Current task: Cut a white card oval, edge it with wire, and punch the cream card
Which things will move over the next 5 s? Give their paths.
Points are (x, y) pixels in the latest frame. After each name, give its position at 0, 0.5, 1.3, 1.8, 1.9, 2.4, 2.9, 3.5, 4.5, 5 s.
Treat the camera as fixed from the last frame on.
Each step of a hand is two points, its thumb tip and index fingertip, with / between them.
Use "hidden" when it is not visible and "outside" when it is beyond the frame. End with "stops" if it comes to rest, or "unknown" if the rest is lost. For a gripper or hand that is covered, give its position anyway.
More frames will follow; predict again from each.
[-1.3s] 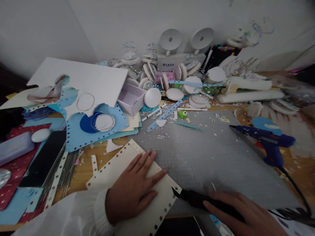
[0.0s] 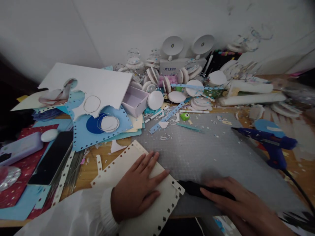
cream card with star-punched edges: (140, 194) (140, 194) (139, 194) (142, 199) (144, 199) (144, 201) (145, 200) (145, 199) (148, 199) (144, 194)
black craft knife: (206, 191) (204, 188) (200, 185) (196, 187) (200, 191) (188, 182) (176, 168) (167, 159) (220, 148) (220, 148)
star-punched cream offcut strip: (173, 182) (173, 182) (173, 182) (173, 182) (173, 182) (173, 182) (173, 182) (173, 182) (124, 230) outside
left hand: (157, 192)/(170, 172) (160, 195)/(165, 164) (162, 209)/(165, 164) (161, 216)/(168, 171) (161, 208)/(166, 169) (161, 206)/(158, 159) (162, 206)/(158, 158) (162, 205)/(156, 158) (159, 183)/(157, 181) outside/(82, 232)
right hand: (225, 203)/(201, 188) (220, 201)/(200, 185) (219, 196)/(195, 185) (218, 199)/(191, 187) (222, 205)/(196, 192) (206, 193)/(182, 181) (186, 179)/(170, 168) (173, 169)/(160, 158) (211, 168)/(209, 157) (177, 195)/(176, 190)

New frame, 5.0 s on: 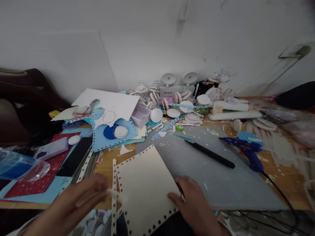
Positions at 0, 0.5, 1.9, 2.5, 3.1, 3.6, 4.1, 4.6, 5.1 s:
cream card with star-punched edges: (146, 189) (187, 191) (148, 176) (149, 174) (151, 173) (158, 172) stops
small green paper punch: (180, 128) (180, 128) (172, 142) (171, 147) (173, 147) (170, 144) (171, 146) (170, 145) (169, 148)
left hand: (109, 191)/(106, 194) (103, 201)/(111, 181) (150, 158)/(152, 162) (152, 157)/(152, 167) (154, 157)/(151, 167) (155, 155)/(154, 164) (155, 155)/(153, 165) (155, 155)/(159, 160) (155, 157)/(162, 152)
right hand: (174, 191)/(173, 187) (211, 178)/(214, 184) (166, 146)/(168, 141) (166, 151)/(163, 141) (168, 150)/(166, 144) (167, 146)/(165, 141) (166, 148)/(166, 145) (168, 144)/(164, 144) (162, 151)/(165, 149)

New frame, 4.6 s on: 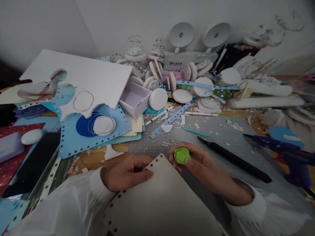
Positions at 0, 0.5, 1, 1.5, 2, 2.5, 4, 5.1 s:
cream card with star-punched edges: (161, 205) (161, 205) (163, 207) (165, 210) (165, 210) (163, 219) (162, 216) (162, 211)
small green paper punch: (182, 155) (179, 159) (176, 162) (170, 164) (169, 166) (161, 175) (164, 172) (166, 160)
left hand: (158, 173)/(163, 175) (157, 173)/(167, 162) (156, 173)/(167, 164) (158, 174)/(159, 168) (157, 176)/(158, 166) (171, 198)/(157, 176) (160, 179)/(145, 186) (159, 172)/(148, 181)
right hand: (183, 160)/(172, 154) (171, 170)/(174, 162) (168, 171)/(171, 165) (165, 178)/(165, 166) (163, 175)/(166, 169) (155, 187)/(160, 181) (159, 183)/(158, 172) (166, 164)/(165, 157)

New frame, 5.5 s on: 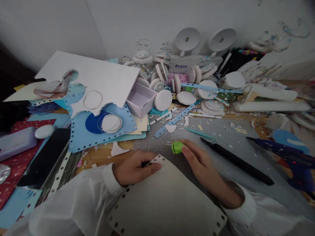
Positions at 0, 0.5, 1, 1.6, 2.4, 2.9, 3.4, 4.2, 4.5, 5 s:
cream card with star-punched edges: (165, 203) (164, 201) (166, 206) (166, 205) (166, 204) (166, 204) (166, 207) (165, 212) (164, 210) (164, 208)
small green paper punch: (177, 147) (182, 148) (166, 158) (186, 142) (172, 161) (171, 165) (173, 167) (168, 172) (169, 170) (169, 168)
left hand: (163, 166)/(161, 173) (162, 165)/(169, 150) (164, 167)/(164, 151) (162, 164)/(165, 149) (162, 164)/(160, 158) (163, 163)/(160, 160) (165, 165)/(161, 162) (174, 189)/(164, 177) (172, 190)/(165, 173) (166, 174)/(158, 180)
right hand: (182, 146)/(175, 149) (187, 141)/(172, 152) (168, 163)/(160, 155) (186, 145)/(186, 142) (170, 169)/(171, 155) (167, 177)/(166, 165) (167, 174)/(170, 171) (169, 177)/(165, 174) (166, 177)/(167, 173) (164, 180)/(164, 170)

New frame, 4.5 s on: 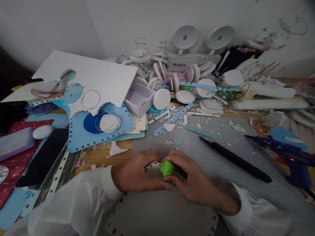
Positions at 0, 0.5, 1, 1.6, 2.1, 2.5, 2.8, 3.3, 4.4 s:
cream card with star-punched edges: (162, 208) (162, 206) (162, 205) (163, 200) (164, 199) (164, 200) (164, 201) (164, 201) (164, 205)
small green paper punch: (167, 168) (167, 167) (166, 162) (167, 157) (175, 152) (172, 159) (172, 162) (171, 163) (172, 168)
left hand: (170, 189)/(163, 172) (164, 172)/(156, 179) (165, 172)/(160, 175) (163, 162)/(160, 168) (162, 161)/(159, 166) (161, 162)/(162, 167) (162, 163)/(163, 168) (162, 164)/(164, 170) (162, 171)/(167, 165)
right hand: (164, 176)/(165, 172) (162, 179)/(162, 168) (166, 170)/(165, 151) (169, 164)/(168, 151) (174, 159)/(174, 146) (172, 167)/(167, 153) (170, 172)/(165, 159) (167, 176)/(162, 158) (168, 175)/(168, 169)

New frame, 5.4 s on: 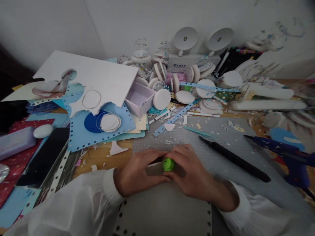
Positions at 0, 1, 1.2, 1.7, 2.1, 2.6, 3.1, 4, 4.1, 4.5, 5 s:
cream card with star-punched edges: (165, 205) (167, 197) (167, 199) (175, 214) (175, 214) (175, 214) (175, 211) (166, 222) (167, 219) (169, 216) (173, 216)
small green paper punch: (168, 165) (179, 148) (183, 145) (182, 168) (182, 170) (177, 159) (195, 143) (182, 153) (183, 150) (175, 167) (175, 169)
left hand: (171, 182)/(170, 157) (160, 160)/(165, 154) (159, 161)/(165, 156) (188, 180)/(187, 158) (187, 179)/(189, 164) (185, 171)/(180, 154) (166, 169)/(165, 142) (164, 182)/(165, 188) (163, 180)/(164, 184) (159, 171)/(164, 172) (163, 168)/(169, 170)
right hand: (166, 170)/(166, 166) (184, 143)/(178, 157) (189, 138)/(175, 153) (189, 169)/(178, 170) (189, 169)/(188, 172) (197, 158)/(194, 151) (198, 142)/(190, 142) (183, 151)/(180, 154) (180, 154)/(181, 149) (173, 182)/(172, 166) (175, 185)/(170, 165)

